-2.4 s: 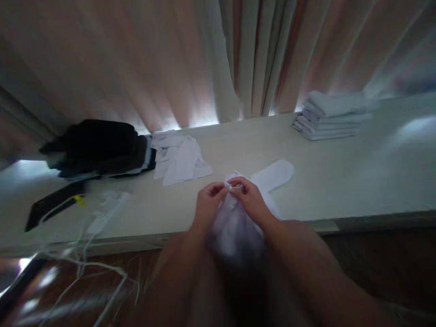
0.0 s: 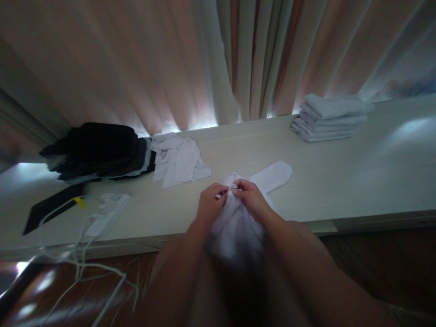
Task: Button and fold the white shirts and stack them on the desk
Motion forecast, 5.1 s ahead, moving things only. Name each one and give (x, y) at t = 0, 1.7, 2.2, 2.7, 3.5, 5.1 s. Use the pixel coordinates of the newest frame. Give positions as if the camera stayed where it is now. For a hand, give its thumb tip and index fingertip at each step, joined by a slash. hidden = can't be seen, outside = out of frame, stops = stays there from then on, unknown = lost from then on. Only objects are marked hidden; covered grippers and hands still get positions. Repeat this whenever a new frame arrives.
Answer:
white long-sleeved shirt: (236, 221) (222, 225) (226, 228) (223, 233) (230, 234) (235, 236)
left hand: (227, 194)/(231, 192) (172, 187)/(156, 178) (215, 202)/(217, 199) (218, 206)/(213, 208) (227, 206)/(227, 204) (214, 218)/(212, 215)
right hand: (233, 192)/(233, 190) (239, 194)/(238, 195) (233, 210)/(232, 210) (232, 211)/(230, 210) (243, 207)/(247, 208) (260, 207)/(258, 197)

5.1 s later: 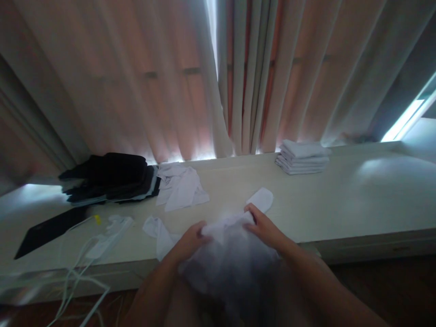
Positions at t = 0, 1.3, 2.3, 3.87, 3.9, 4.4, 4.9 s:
white long-sleeved shirt: (228, 250) (233, 254) (232, 248) (235, 257) (236, 257) (236, 254) (238, 249)
left hand: (212, 235)/(209, 233) (217, 227)/(222, 227) (214, 222)/(215, 223) unknown
right hand: (247, 225)/(245, 217) (244, 226)/(249, 225) (247, 221)/(254, 221) (249, 238)/(255, 236) (249, 238)/(255, 235) (250, 227)/(258, 226) (251, 213)/(259, 214)

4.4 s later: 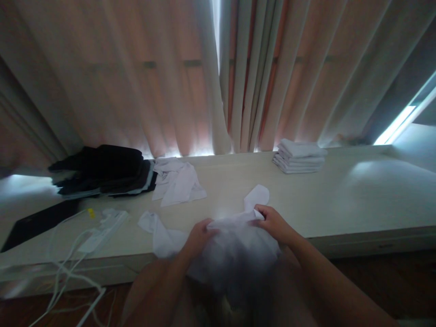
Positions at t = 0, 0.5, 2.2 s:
white long-sleeved shirt: (233, 249) (235, 244) (232, 220)
left hand: (219, 230)/(218, 230) (217, 236)/(215, 236) (204, 190)/(203, 184)
right hand: (248, 223)/(256, 222) (250, 210)/(257, 211) (255, 188)/(256, 183)

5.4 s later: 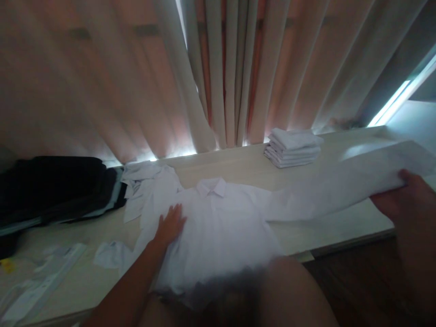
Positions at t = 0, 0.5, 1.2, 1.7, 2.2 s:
left hand: (184, 217)/(181, 206) (175, 227)/(175, 213) (172, 227)/(172, 213) (172, 223)/(173, 209) (173, 223)/(177, 212)

